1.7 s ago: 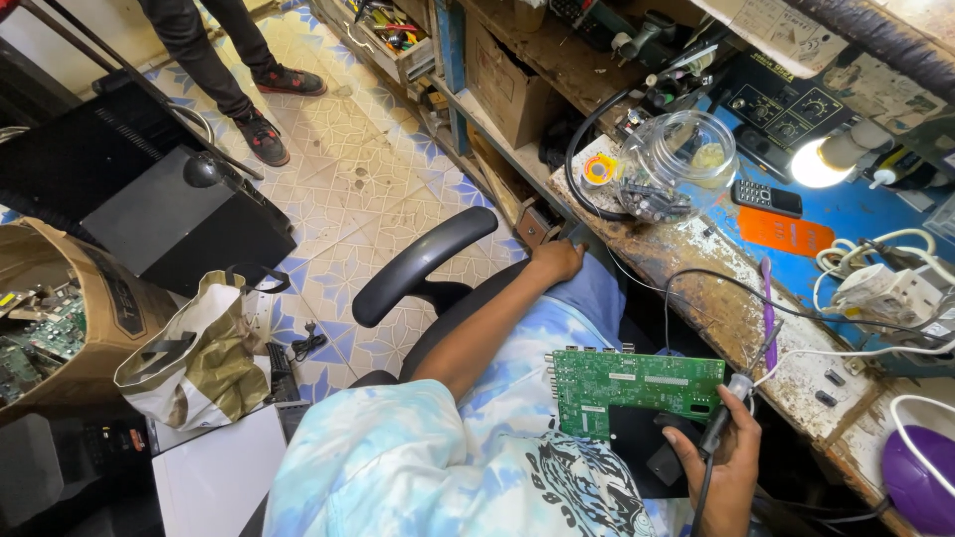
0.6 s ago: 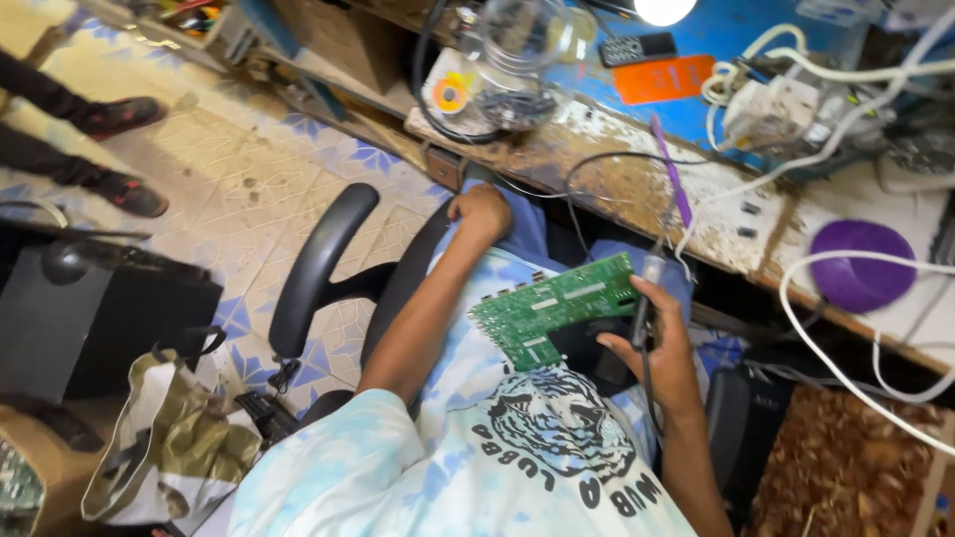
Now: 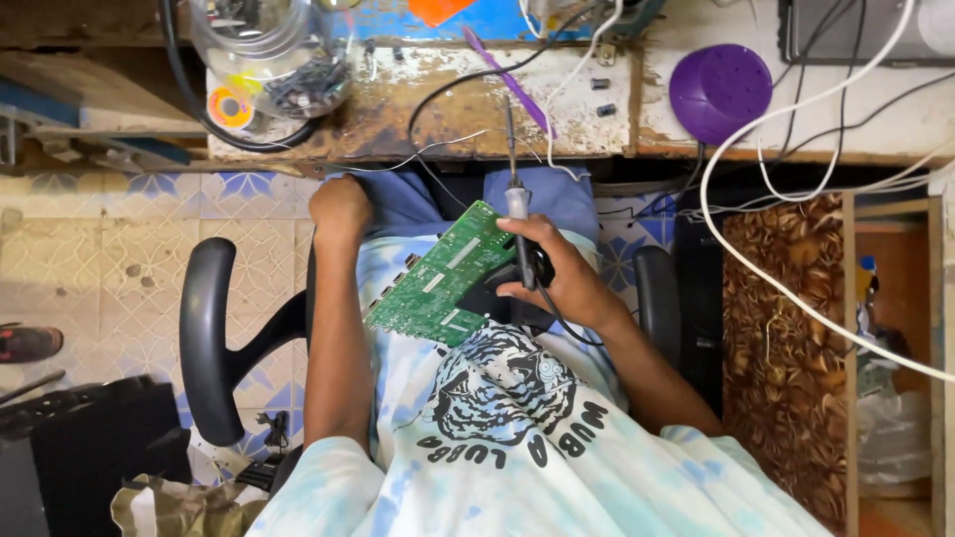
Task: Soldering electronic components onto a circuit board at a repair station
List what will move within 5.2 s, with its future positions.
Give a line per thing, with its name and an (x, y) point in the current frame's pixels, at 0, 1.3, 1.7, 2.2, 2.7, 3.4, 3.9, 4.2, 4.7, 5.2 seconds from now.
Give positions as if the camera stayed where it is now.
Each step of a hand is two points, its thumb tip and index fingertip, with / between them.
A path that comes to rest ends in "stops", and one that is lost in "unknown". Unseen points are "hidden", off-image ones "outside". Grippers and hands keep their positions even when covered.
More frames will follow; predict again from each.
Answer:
green circuit board: (445, 279) (449, 268) (453, 264) (454, 262) (449, 266) (426, 309) (451, 277) (462, 278) (468, 278) (456, 276)
soldering iron: (518, 206) (525, 194) (530, 193) (529, 193) (525, 197) (505, 146) (516, 208) stops
right hand: (497, 288)/(501, 214) (508, 280)/(515, 206) (512, 280)/(520, 208) (513, 279)/(523, 206) (508, 283)/(517, 209) (500, 279)/(518, 239) (499, 294)/(502, 227) stops

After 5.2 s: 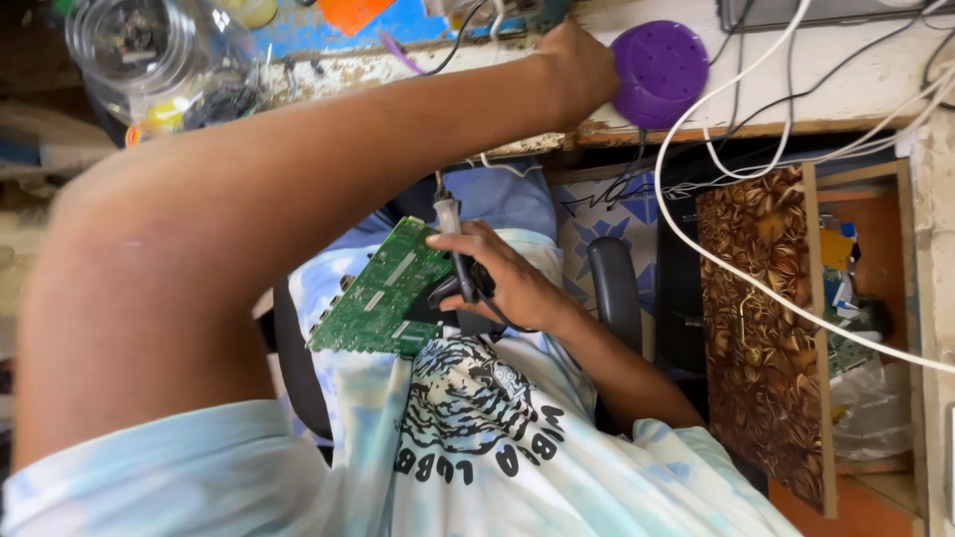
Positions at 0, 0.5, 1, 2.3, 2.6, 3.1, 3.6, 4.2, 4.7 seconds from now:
green circuit board: (388, 295) (390, 343) (374, 293) (346, 356) (377, 322) (409, 301) stops
soldering iron: (449, 218) (469, 282) (436, 216) (390, 277) (398, 224) (445, 206) (455, 211) (444, 214) (440, 218)
left hand: (563, 117)/(570, 98) (424, 219)/(427, 202) (325, 248)/(331, 235) (343, 343)/(356, 339) (366, 354)/(364, 336) (399, 338)/(400, 326) (410, 310)/(404, 303) (408, 307)/(413, 293) (407, 300)/(416, 297)
right hand: (443, 310)/(434, 241) (440, 313)/(436, 242) (424, 299)/(417, 234) (394, 348)/(393, 319) (432, 273)/(424, 253) (477, 235)/(474, 231) (489, 224)/(487, 234) (482, 238)/(477, 238) (477, 237)/(472, 240)

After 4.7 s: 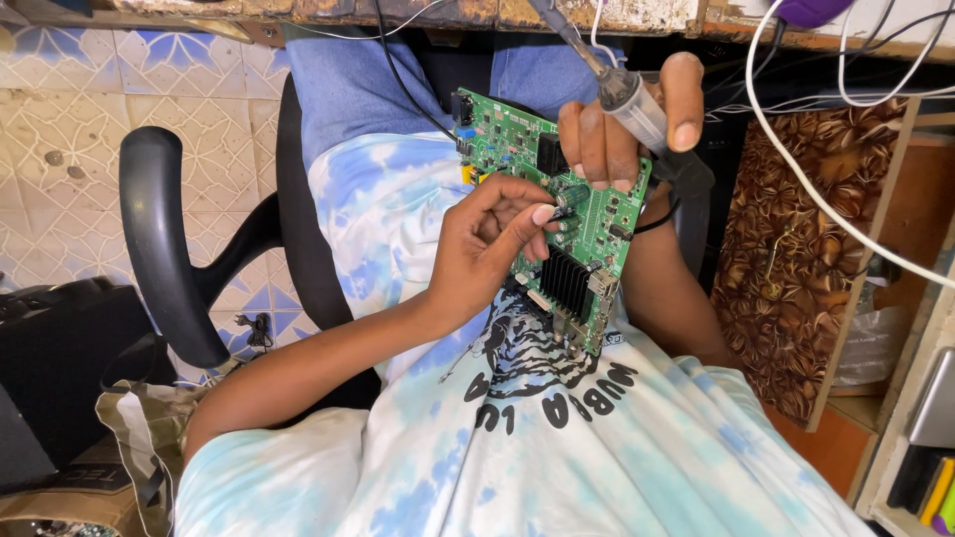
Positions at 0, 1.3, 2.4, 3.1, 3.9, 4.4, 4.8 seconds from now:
green circuit board: (561, 209) (558, 203) (532, 256) (532, 248) (533, 246) (533, 242) (529, 237)
soldering iron: (633, 107) (624, 108) outside (671, 137) (651, 137) (644, 131) (636, 130)
small black capacitor: (558, 212) (556, 213) (465, 58) (465, 57) (471, 54) (467, 52) (461, 50)
left hand: (544, 211)/(548, 208) (541, 214)/(552, 196) (462, 72)/(474, 36) (454, 66)/(461, 39) (458, 68)/(466, 44) (457, 65)/(465, 41) (447, 55)/(456, 36)
right hand: (684, 141)/(680, 145) (673, 170)/(649, 206) (628, 108)/(657, 41) (722, 184)/(696, 155) (695, 181)/(672, 155) (688, 175)/(665, 151) (652, 202)/(649, 157)

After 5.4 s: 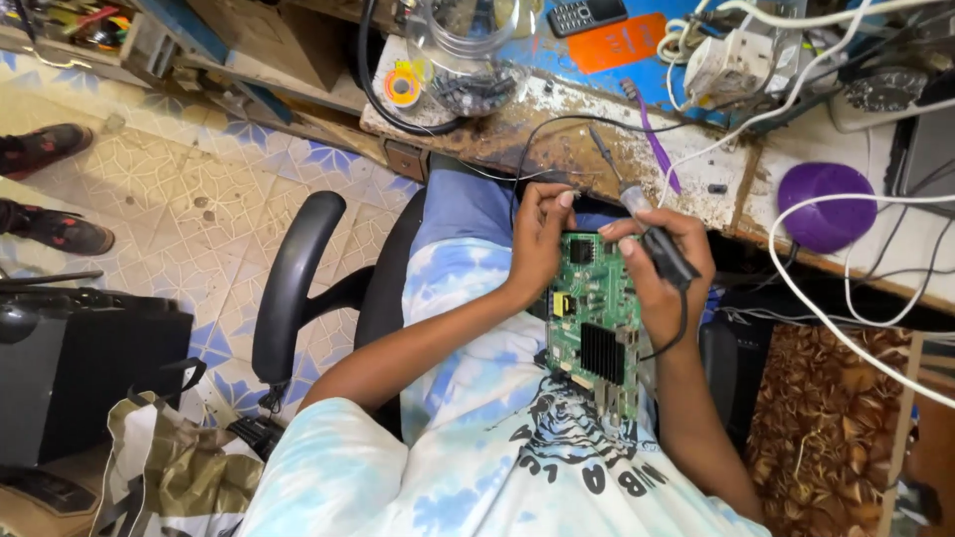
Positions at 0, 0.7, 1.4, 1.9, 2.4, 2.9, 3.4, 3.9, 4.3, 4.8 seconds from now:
green circuit board: (597, 321) (612, 306) (606, 306) (601, 307) (595, 304) (594, 305) (594, 309) stops
soldering iron: (639, 206) (681, 213) (676, 219) (670, 232) (655, 232) (646, 224) stops
small black capacitor: (571, 195) hidden hidden (583, 301) (589, 302) (590, 291) (589, 303) stops
left hand: (564, 198)/(568, 192) (550, 337)/(560, 331) (575, 328)/(584, 328) (573, 303)/(582, 290) (580, 298)/(588, 296) (581, 291)/(590, 292) (577, 304)/(586, 289) stops
right hand: (625, 243)/(639, 220) (674, 241)/(683, 224) (669, 251)/(684, 233) (655, 264)/(674, 251) (641, 265)/(657, 253) (634, 263)/(648, 248) (635, 263)/(650, 248) (633, 265)/(644, 251) stops

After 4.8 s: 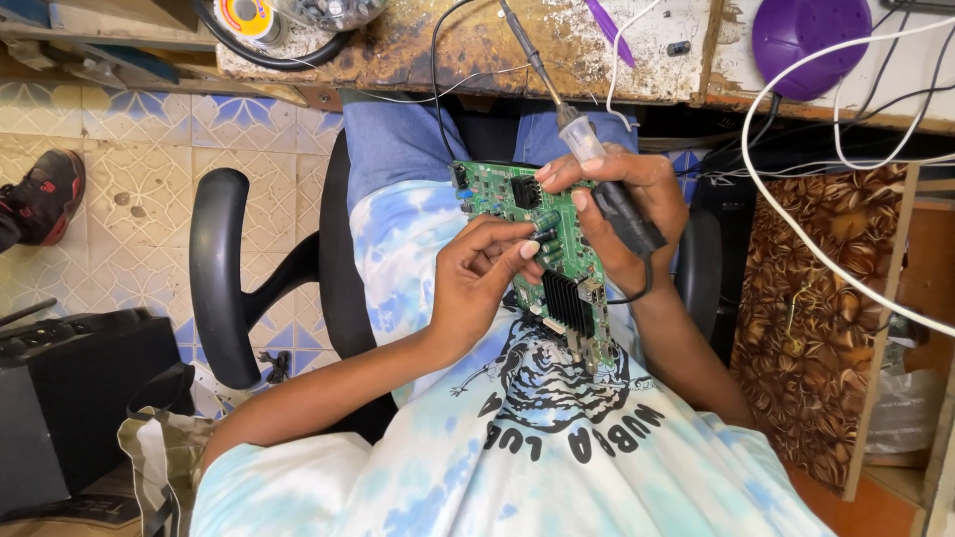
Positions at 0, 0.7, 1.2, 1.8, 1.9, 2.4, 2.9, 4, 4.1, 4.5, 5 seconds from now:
green circuit board: (545, 258) (547, 259) (547, 261) (551, 261) (551, 261) (552, 260) (534, 261) (446, 287) (435, 299) (402, 261) (439, 255)
soldering iron: (580, 140) (583, 141) (581, 143) (586, 139) (587, 138) (580, 132) (551, 123) (414, 110) (377, 125) (409, 128) (429, 110)
left hand: (527, 245)/(532, 224) (524, 244)/(532, 224) (526, 244)/(533, 224) (535, 240)/(541, 223) (537, 238)/(543, 222) (543, 232)/(513, 183) (520, 228)/(512, 208) (468, 280)/(419, 203) (443, 289)/(401, 208) (402, 288)/(385, 204) (420, 284)/(438, 223)
right hand: (575, 195)/(585, 175) (579, 194)/(589, 176) (577, 194)/(587, 176) (582, 190)/(589, 174) (581, 190)/(588, 173) (576, 183)/(580, 164) (548, 172)/(555, 150) (423, 164)/(393, 136) (391, 171)/(361, 151) (405, 186)/(399, 159) (429, 175)/(430, 143)

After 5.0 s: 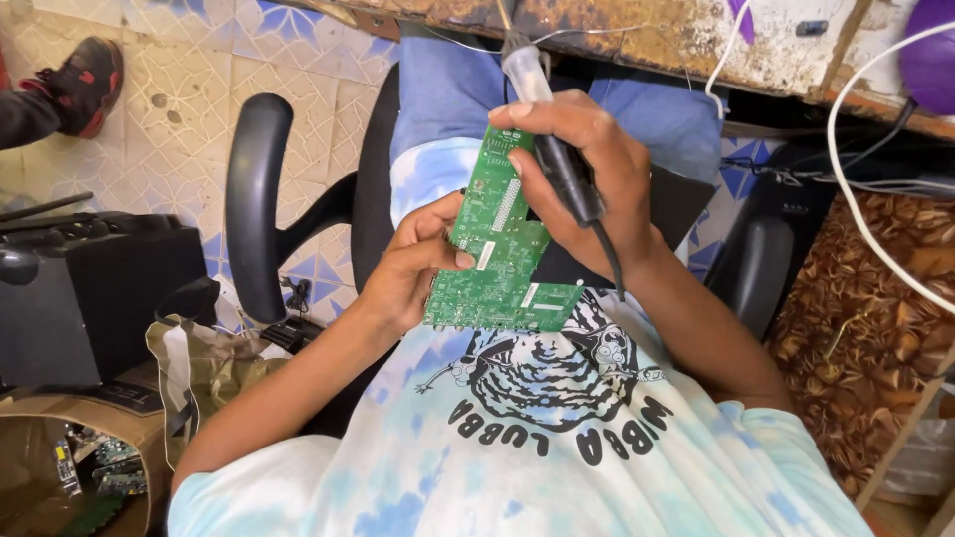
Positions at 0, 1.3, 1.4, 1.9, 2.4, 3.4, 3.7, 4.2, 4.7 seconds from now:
green circuit board: (500, 242) (527, 219) (524, 209) (545, 195) (560, 174) (560, 174) (560, 170) (560, 173) (565, 176)
soldering iron: (527, 78) (597, 85) (609, 76) (644, 93) (647, 92) (631, 95) (635, 87) (652, 129) (649, 161)
left hand: (470, 264)/(498, 199) (537, 230)/(528, 174) (534, 219)/(531, 170) (556, 204)/(551, 165) (579, 197)/(555, 146) (587, 195)/(569, 158) (588, 193)/(566, 162) (590, 196)/(560, 151) (589, 203)/(560, 155)
right hand: (509, 154)/(523, 120) (571, 159)/(591, 128) (583, 154)/(601, 120) (623, 161)/(642, 122) (624, 150)/(638, 120) (598, 168)/(628, 126) (586, 181)/(632, 117) (619, 185)/(648, 151) (619, 206)/(639, 187)

